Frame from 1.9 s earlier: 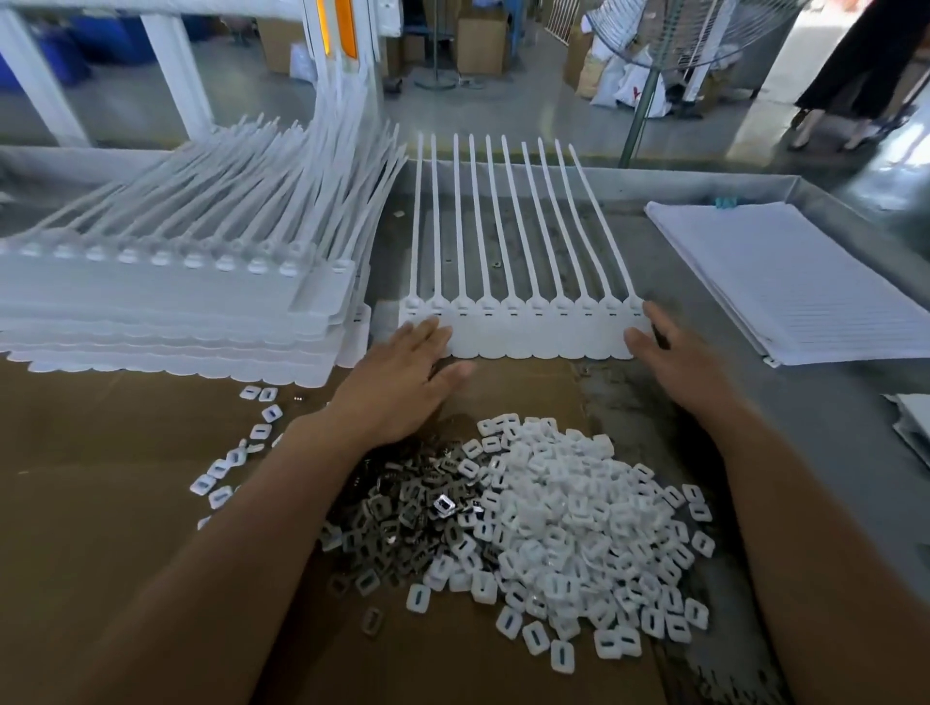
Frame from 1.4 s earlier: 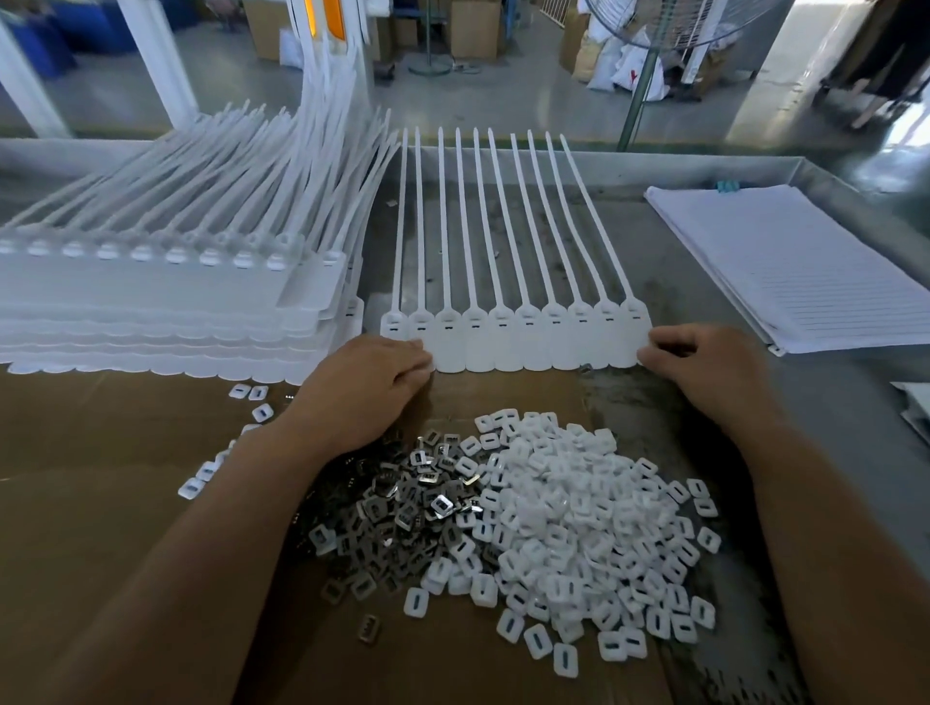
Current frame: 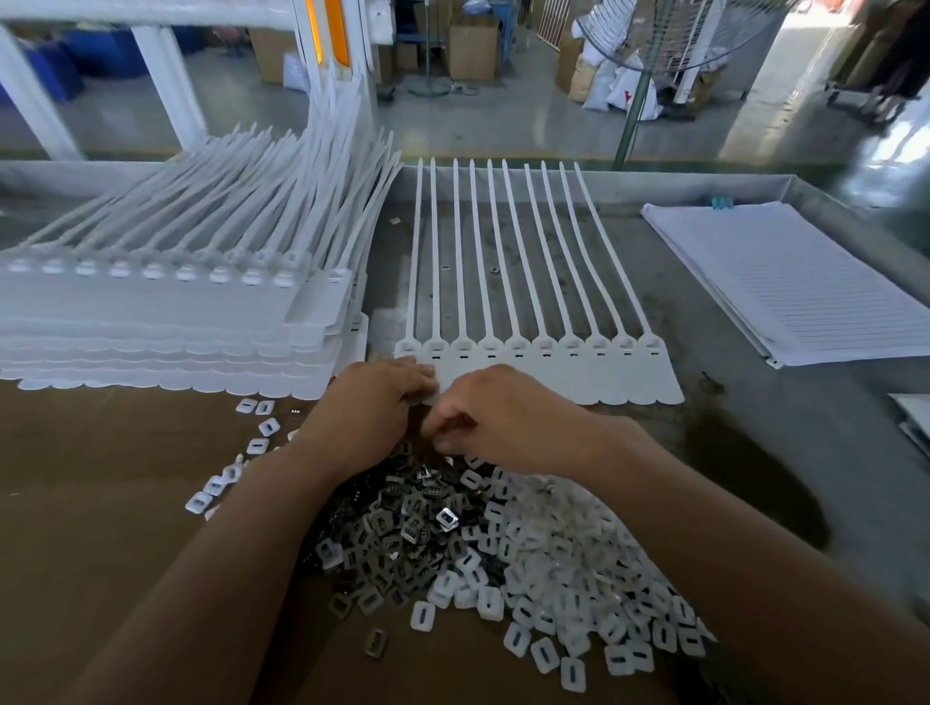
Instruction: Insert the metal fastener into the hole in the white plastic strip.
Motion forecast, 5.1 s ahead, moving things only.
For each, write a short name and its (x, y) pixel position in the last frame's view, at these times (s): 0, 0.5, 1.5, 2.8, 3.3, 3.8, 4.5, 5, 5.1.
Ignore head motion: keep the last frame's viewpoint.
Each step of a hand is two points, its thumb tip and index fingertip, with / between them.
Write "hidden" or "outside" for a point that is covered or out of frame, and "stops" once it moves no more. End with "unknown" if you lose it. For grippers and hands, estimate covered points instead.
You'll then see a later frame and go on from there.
white plastic strip of ten seal ties: (529, 347) (525, 347) (519, 334) (522, 324) (522, 343) (525, 345) (524, 346) (551, 322) (548, 323)
small metal fastener: hidden hidden hidden hidden hidden hidden (452, 421) (445, 344) (436, 337)
left hand: (406, 386)/(444, 377) (397, 387)/(439, 378) (408, 393)/(444, 381) (411, 391)/(443, 384) (414, 391)/(447, 373) (414, 386)/(451, 358) (414, 389)/(451, 365) (413, 391)/(444, 382) (415, 393)/(446, 385)
right hand: (429, 437)/(409, 427) (429, 436)/(429, 439) (409, 319)/(415, 335) (413, 330)/(406, 332) (445, 433)/(434, 426) (437, 477)/(426, 466) (445, 417)/(449, 423) (447, 343)/(440, 343) (438, 337)/(431, 338)

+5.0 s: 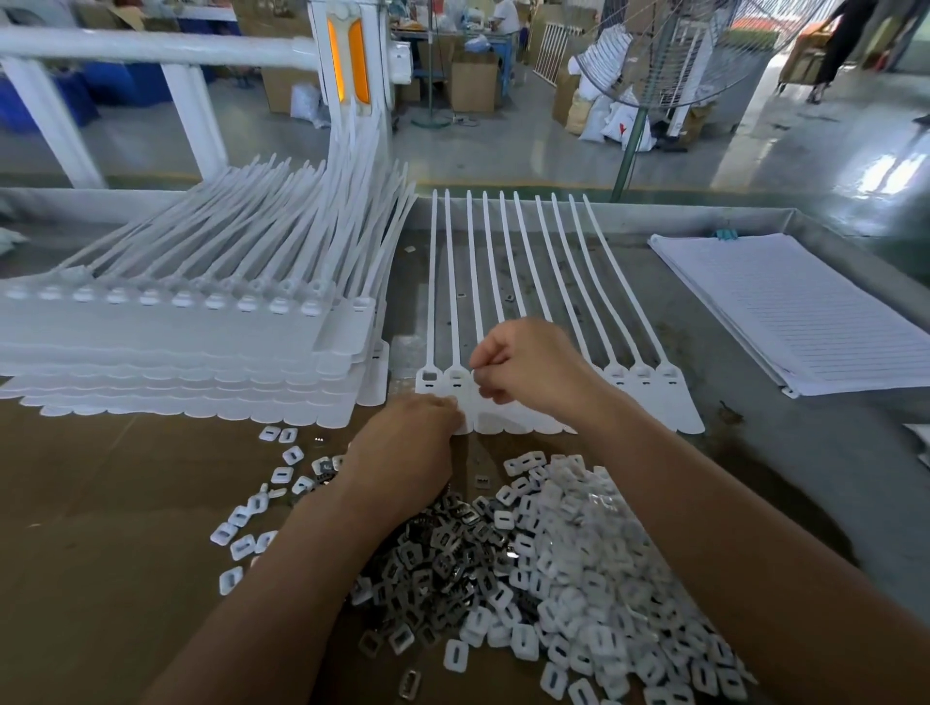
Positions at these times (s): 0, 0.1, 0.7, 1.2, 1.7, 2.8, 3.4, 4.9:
white plastic strip of ten seal ties: (577, 352) (573, 352) (551, 358) (556, 358) (548, 340) (549, 375) (548, 366) (573, 348)
small metal fastener: hidden hidden hidden hidden hidden hidden (495, 446) (480, 376)
left hand: (439, 420)/(468, 410) (442, 421)/(470, 414) (442, 425)/(468, 419) (443, 424)/(467, 413) (439, 417)/(461, 413) (448, 420)/(480, 403) (443, 414)/(475, 391) (442, 423)/(466, 418)
right hand: (473, 371)/(466, 372) (462, 365)/(456, 366) (460, 364)/(459, 371) (462, 363)/(457, 370) (451, 422)/(441, 411) (462, 465)/(475, 475) (490, 450)/(512, 439) (480, 367)/(469, 367)

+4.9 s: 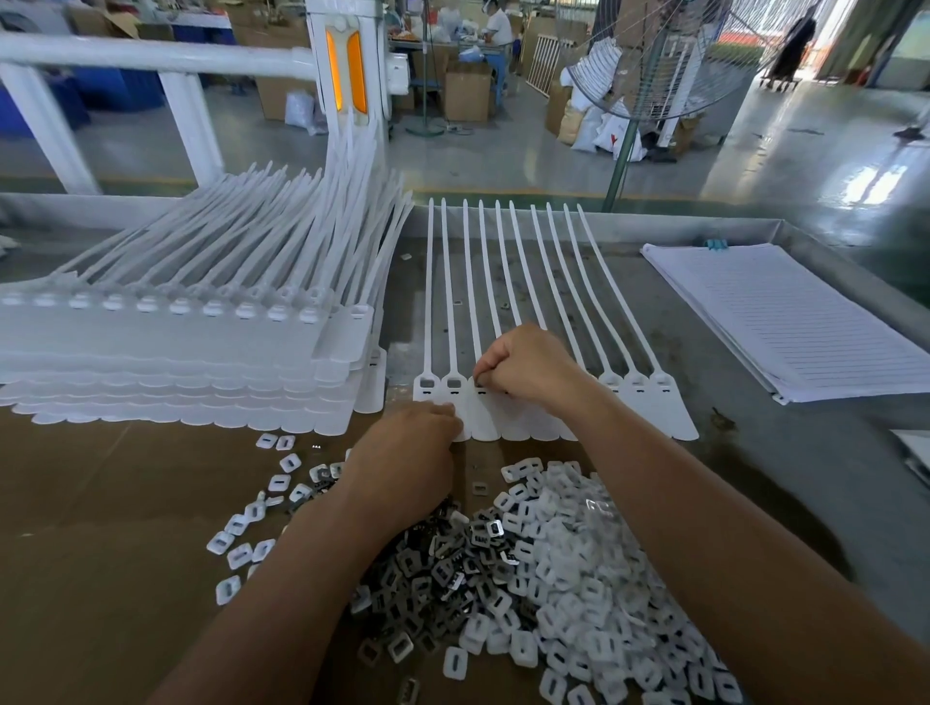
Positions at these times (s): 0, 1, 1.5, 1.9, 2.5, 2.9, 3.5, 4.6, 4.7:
white plastic strip of ten seal ties: (570, 355) (572, 355) (547, 382) (549, 380) (550, 381) (538, 352) (520, 348) (548, 382) (549, 381)
small metal fastener: hidden hidden hidden (474, 520) (488, 458) (515, 385) stops
left hand: (440, 428)/(464, 424) (442, 429)/(467, 421) (449, 425)/(470, 422) (447, 426)/(465, 417) (446, 425)/(468, 417) (443, 424)/(472, 407) (445, 425)/(471, 415) (452, 428)/(467, 428) (444, 429)/(459, 434)
right hand: (478, 373)/(467, 373) (501, 371)/(472, 371) (465, 531)/(441, 506) (467, 524)/(460, 510) (490, 461)/(492, 458) (507, 388)/(511, 396) (508, 367)/(500, 378) (477, 489)/(462, 470) (480, 513)/(457, 488)

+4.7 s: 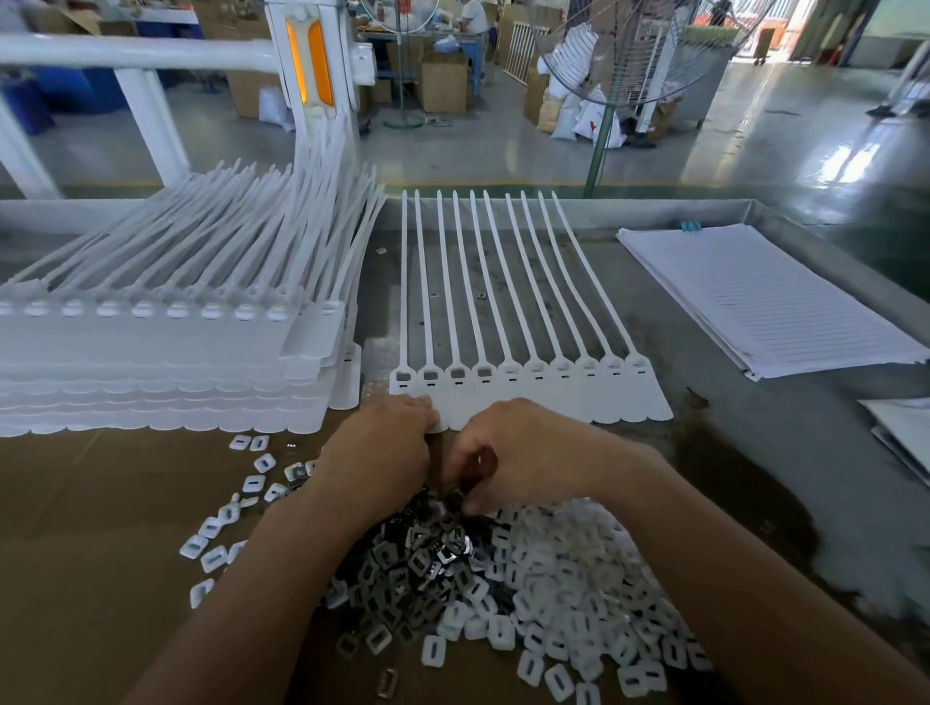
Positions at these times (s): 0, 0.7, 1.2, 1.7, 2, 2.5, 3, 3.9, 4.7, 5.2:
white plastic strip of ten seal ties: (522, 371) (523, 372) (512, 351) (503, 369) (499, 370) (503, 372) (522, 370) stops
small metal fastener: hidden (461, 480) (495, 400) (511, 366) stops
left hand: (419, 423)/(435, 427) (423, 418)/(449, 400) (421, 416)/(451, 394) (414, 418)/(447, 400) (416, 416)/(447, 402) (416, 416)/(443, 411) (429, 422)/(442, 421) (414, 417)/(449, 401) (416, 417)/(449, 400) (414, 420)/(445, 409)
right hand: (455, 505)/(431, 481) (454, 472)/(464, 473) (487, 400)/(489, 397) (515, 351)/(511, 366) (512, 359)/(504, 370) (502, 354)/(497, 349) (445, 470)/(437, 468) (542, 353)/(532, 358) (537, 356)/(528, 362) (532, 355)/(525, 355)

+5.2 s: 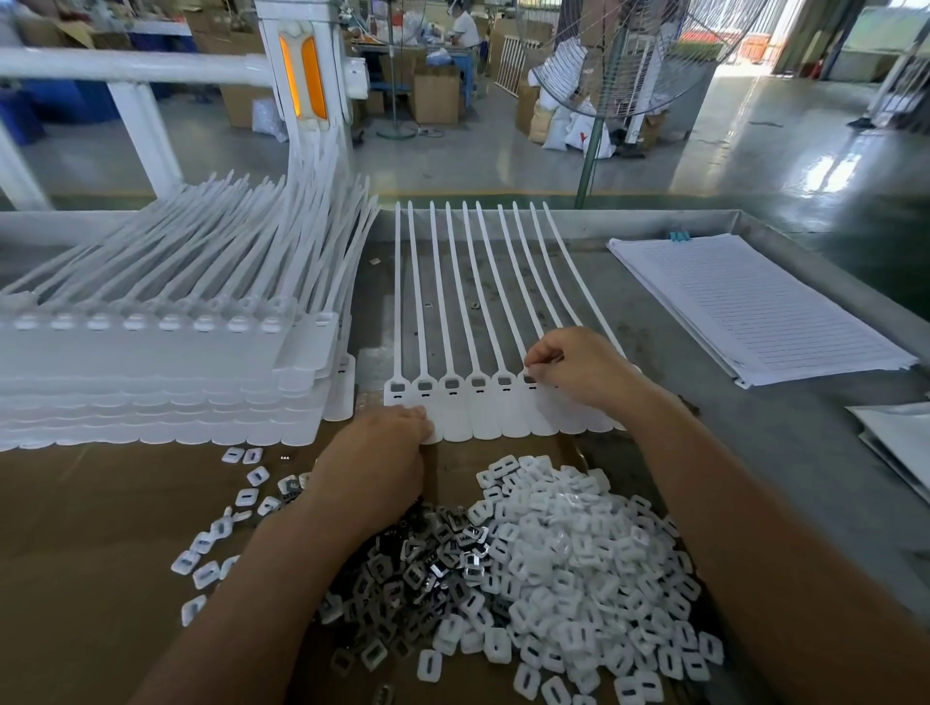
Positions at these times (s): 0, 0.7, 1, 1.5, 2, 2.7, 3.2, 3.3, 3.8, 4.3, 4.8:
small metal fastener: hidden hidden (439, 514) (451, 473) (545, 370) (552, 375) stops
left hand: (407, 430)/(438, 419) (413, 425)/(441, 417) (417, 426)/(443, 414) (418, 428)/(443, 417) (411, 426)/(440, 414) (411, 423)/(444, 404) (407, 429)/(443, 403) (408, 429)/(442, 404) (417, 424)/(445, 412) (414, 428)/(436, 420) (412, 422)/(444, 396)
right hand: (524, 364)/(517, 364) (441, 538)/(429, 499) (436, 508)/(429, 502) (451, 465)/(447, 470) (543, 371)/(540, 371) (558, 367)/(548, 368) (542, 358)/(541, 353) (514, 367)/(513, 363) (448, 515)/(429, 502) (443, 476)/(432, 495) (530, 378)/(515, 368)

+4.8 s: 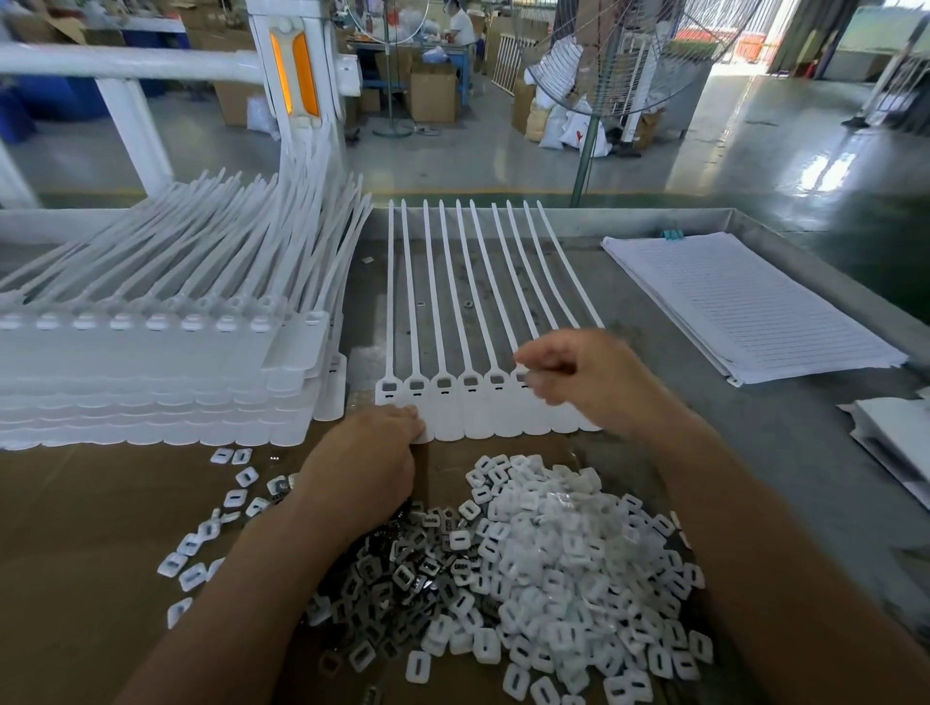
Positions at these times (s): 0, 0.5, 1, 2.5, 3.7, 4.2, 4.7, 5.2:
small metal fastener: (520, 369) (573, 370) stops
small metal fastener: hidden hidden hidden hidden (600, 348) (596, 372) stops
left hand: (405, 422)/(437, 396) (405, 422)/(440, 397) (407, 422)/(440, 399) (410, 429)/(436, 417) (407, 421)/(437, 396) stops
right hand: (524, 377)/(508, 367) (574, 362)/(563, 365) (567, 368)/(567, 361) (428, 506)/(422, 505) (602, 346)/(594, 349) (599, 368)/(586, 378) (596, 359)/(587, 359) (457, 461)/(453, 460)

